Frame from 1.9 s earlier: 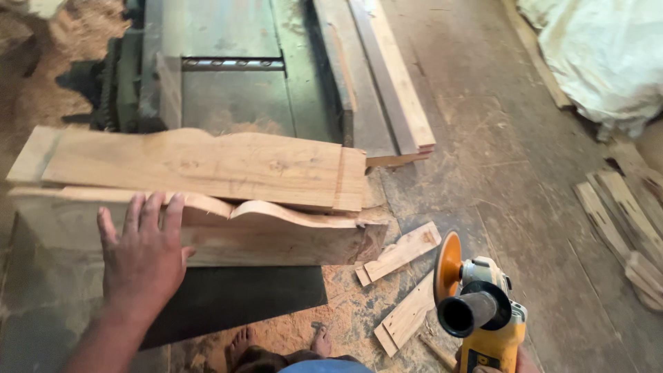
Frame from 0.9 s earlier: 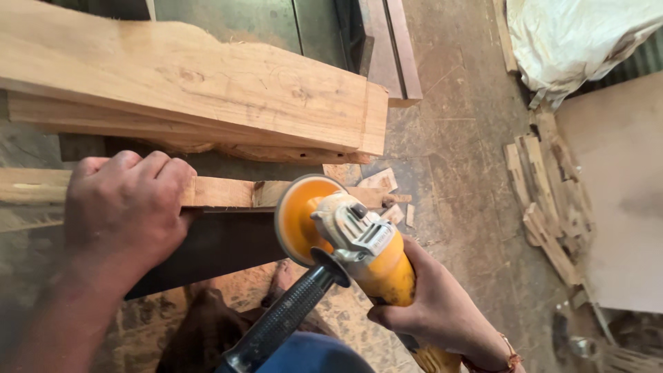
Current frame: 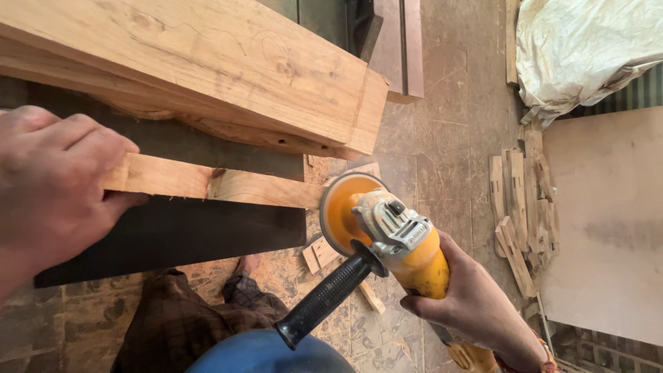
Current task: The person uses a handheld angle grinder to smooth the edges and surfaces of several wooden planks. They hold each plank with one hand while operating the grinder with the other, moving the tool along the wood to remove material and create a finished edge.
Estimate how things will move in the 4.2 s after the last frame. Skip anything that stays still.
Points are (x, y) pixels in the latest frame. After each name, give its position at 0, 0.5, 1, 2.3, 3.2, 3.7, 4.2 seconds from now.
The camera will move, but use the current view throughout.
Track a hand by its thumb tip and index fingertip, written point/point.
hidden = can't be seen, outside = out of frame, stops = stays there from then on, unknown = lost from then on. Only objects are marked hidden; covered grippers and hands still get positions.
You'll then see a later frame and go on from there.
yellow angle grinder with black side handle: (416, 261) (440, 267) (426, 263) (412, 255) (445, 288) (422, 363) outside
curved wooden plank with dark knotted end: (155, 176) (143, 168) (157, 162) (142, 158) (131, 158) (180, 202) (205, 186)
left hand: (141, 197)/(124, 158) (122, 189)/(104, 147) (131, 182)/(107, 140) (133, 179)/(108, 135) (122, 175)/(100, 133) (150, 254)/(156, 227) (170, 254)/(187, 211)
right hand: (403, 305)/(411, 238) (422, 303)/(434, 248) (407, 303)/(418, 240) (394, 294)/(405, 229) (423, 308)/(437, 278) outside/(404, 345) outside/(383, 363)

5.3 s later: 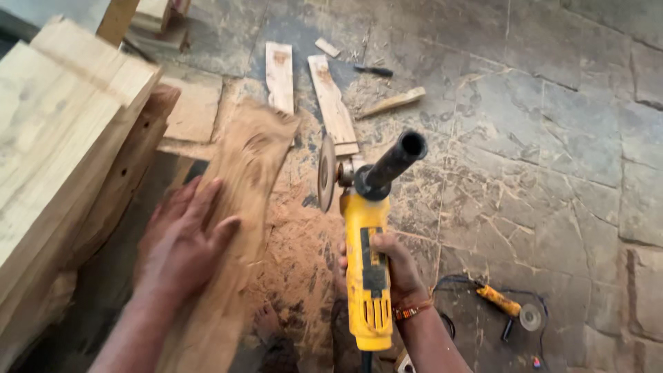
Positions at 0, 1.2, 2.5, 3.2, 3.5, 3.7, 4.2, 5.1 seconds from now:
yellow angle grinder with black side handle: (366, 230) (336, 256) (328, 261) (334, 248) (334, 232) (331, 240) (331, 270) (336, 270)
curved wooden plank with dark knotted end: (230, 236) (230, 279) (223, 292) (222, 285) (221, 284) (220, 287) (223, 292) (222, 286)
left hand: (241, 215)/(219, 174) (253, 218)/(235, 180) (247, 222)/(231, 181) (246, 219)/(227, 180) (245, 219)/(226, 180) (245, 219)/(227, 180) (244, 221)/(227, 181) (242, 216)/(225, 176)
right hand: (378, 238)/(344, 241) (344, 262)/(323, 257) (335, 269)/(316, 262) (342, 257)/(322, 250) (342, 236)/(323, 227) (337, 244)/(320, 232) (336, 282)/(318, 276) (343, 279)/(321, 272)

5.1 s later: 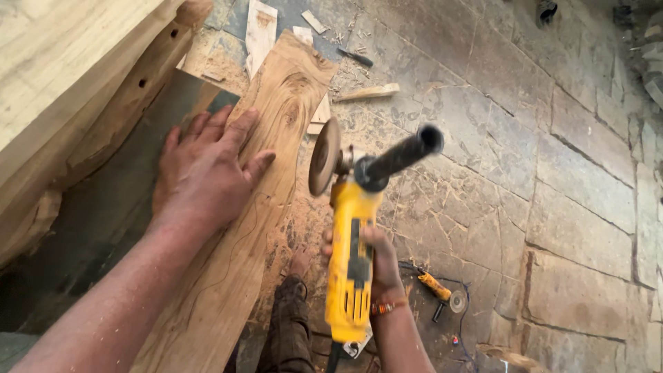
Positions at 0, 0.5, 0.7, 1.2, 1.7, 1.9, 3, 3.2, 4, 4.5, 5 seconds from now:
yellow angle grinder with black side handle: (354, 223) (361, 178) (358, 170) (354, 178) (349, 206) (347, 218) (342, 296) (350, 261) (356, 166) (353, 174) (357, 210)
curved wooden plank with dark knotted end: (238, 228) (246, 222) (242, 223) (237, 233) (237, 236) (237, 237) (239, 235) (238, 230) (237, 225) (237, 233) (257, 223)
left hand: (270, 155)/(250, 108) (271, 155)/(250, 107) (270, 155)/(249, 109) (273, 158)/(251, 111) (271, 159)/(252, 113) (271, 158)/(251, 112) (269, 154)/(249, 107) (266, 153)/(246, 107) (267, 152)/(245, 104) (270, 155)/(251, 107) (280, 153)/(267, 122)
right hand: (364, 231)/(335, 225) (373, 181)/(344, 170) (371, 175)/(342, 164) (366, 182)/(338, 176) (360, 212)/(331, 199) (358, 225)/(330, 211) (352, 306)/(325, 291) (361, 272)/(333, 260) (369, 172)/(340, 165) (367, 179)/(339, 173) (369, 218)/(339, 206)

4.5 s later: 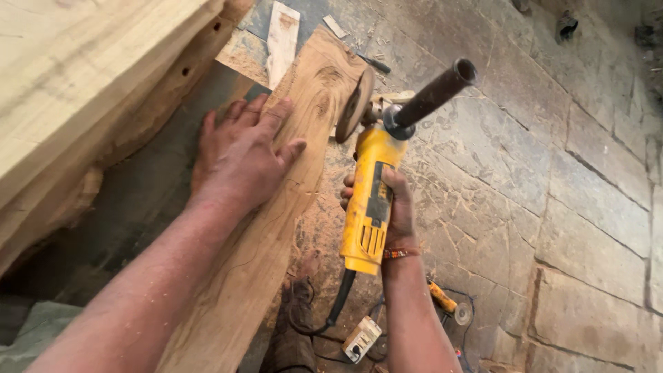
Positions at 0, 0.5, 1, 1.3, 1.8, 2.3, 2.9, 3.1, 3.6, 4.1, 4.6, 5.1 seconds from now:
yellow angle grinder with black side handle: (376, 168) (377, 203) (345, 237) (346, 262) (340, 309) (345, 294) (336, 287) (336, 286) (334, 286) (336, 291) (330, 300) (316, 323)
curved wooden plank with dark knotted end: (264, 216) (282, 209) (246, 202) (247, 201) (236, 202) (243, 186) (241, 199) (241, 200) (241, 199) (240, 196) (252, 192) (254, 180)
left hand: (301, 143)/(285, 98) (310, 143)/(298, 113) (286, 129)/(268, 85) (286, 130)/(267, 86) (274, 131)/(247, 77) (247, 168)/(216, 115) (244, 173)/(217, 124) (246, 174)/(217, 125) (247, 175)/(218, 124) (246, 171)/(217, 121) (250, 168)/(222, 119) (255, 150)/(227, 106)
right hand: (390, 172)/(362, 167) (389, 211)/(359, 200) (355, 245)/(327, 237) (355, 272)/(328, 262) (355, 322)/(326, 302) (361, 304)/(333, 295) (351, 298)/(321, 289) (351, 297)/(321, 288) (347, 296)/(317, 292) (349, 303)/(317, 295) (342, 310)/(313, 300) (328, 340)/(297, 326)

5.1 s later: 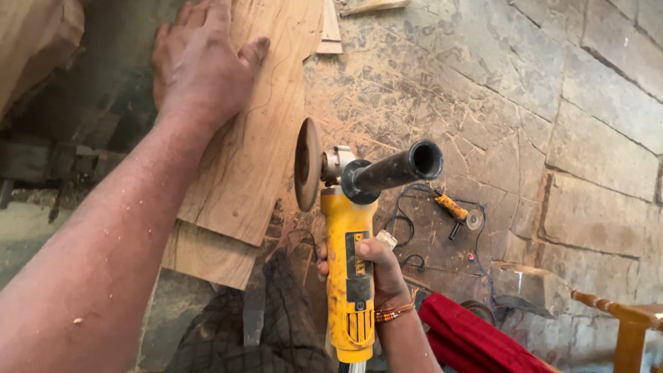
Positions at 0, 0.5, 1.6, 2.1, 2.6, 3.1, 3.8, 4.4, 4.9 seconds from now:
yellow angle grinder with black side handle: (348, 230) (348, 196) (355, 234) (340, 264) (397, 251) (454, 206) (484, 148) (503, 131) (493, 82)
curved wooden plank with dark knotted end: (264, 83) (266, 71) (297, 77) (295, 75) (258, 13) outside outside (329, 90) outside
left hand: (261, 43)/outside (266, 41)/outside (247, 134)/(217, 77) (238, 138)/(209, 86) (272, 174)/(228, 89) (88, 132)/(15, 22) (237, 40)/(210, 44) (318, 95)/(316, 104) (307, 32)/(300, 21)
right hand: (361, 245)/(329, 235) (361, 207)/(329, 201) (365, 243)/(333, 233) (353, 279)/(323, 263) (407, 265)/(373, 253) (466, 219)/(431, 204) (500, 160)/(464, 147) (516, 135)/(479, 120) (484, 75)/(445, 78)

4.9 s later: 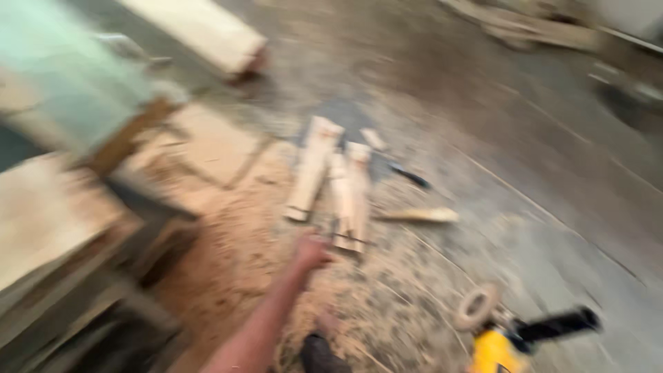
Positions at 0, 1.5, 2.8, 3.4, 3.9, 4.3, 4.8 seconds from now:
yellow angle grinder with black side handle: (497, 352) outside outside outside (433, 276) (400, 213) (413, 206)
curved wooden plank with dark knotted end: (344, 197) (206, 306) stops
pale curved wooden plank with tenon ends: (36, 223) (139, 302) (154, 281) (158, 289) outside outside (49, 357)
left hand: (328, 254)/(327, 242) (152, 357)/(102, 287) outside outside/(47, 367) outside outside outside
right hand: (482, 343)/(449, 325) outside/(421, 369) outside/(415, 353) outside/(449, 354) (460, 299)/(410, 258) (425, 225)/(379, 204) (429, 205)/(385, 189)

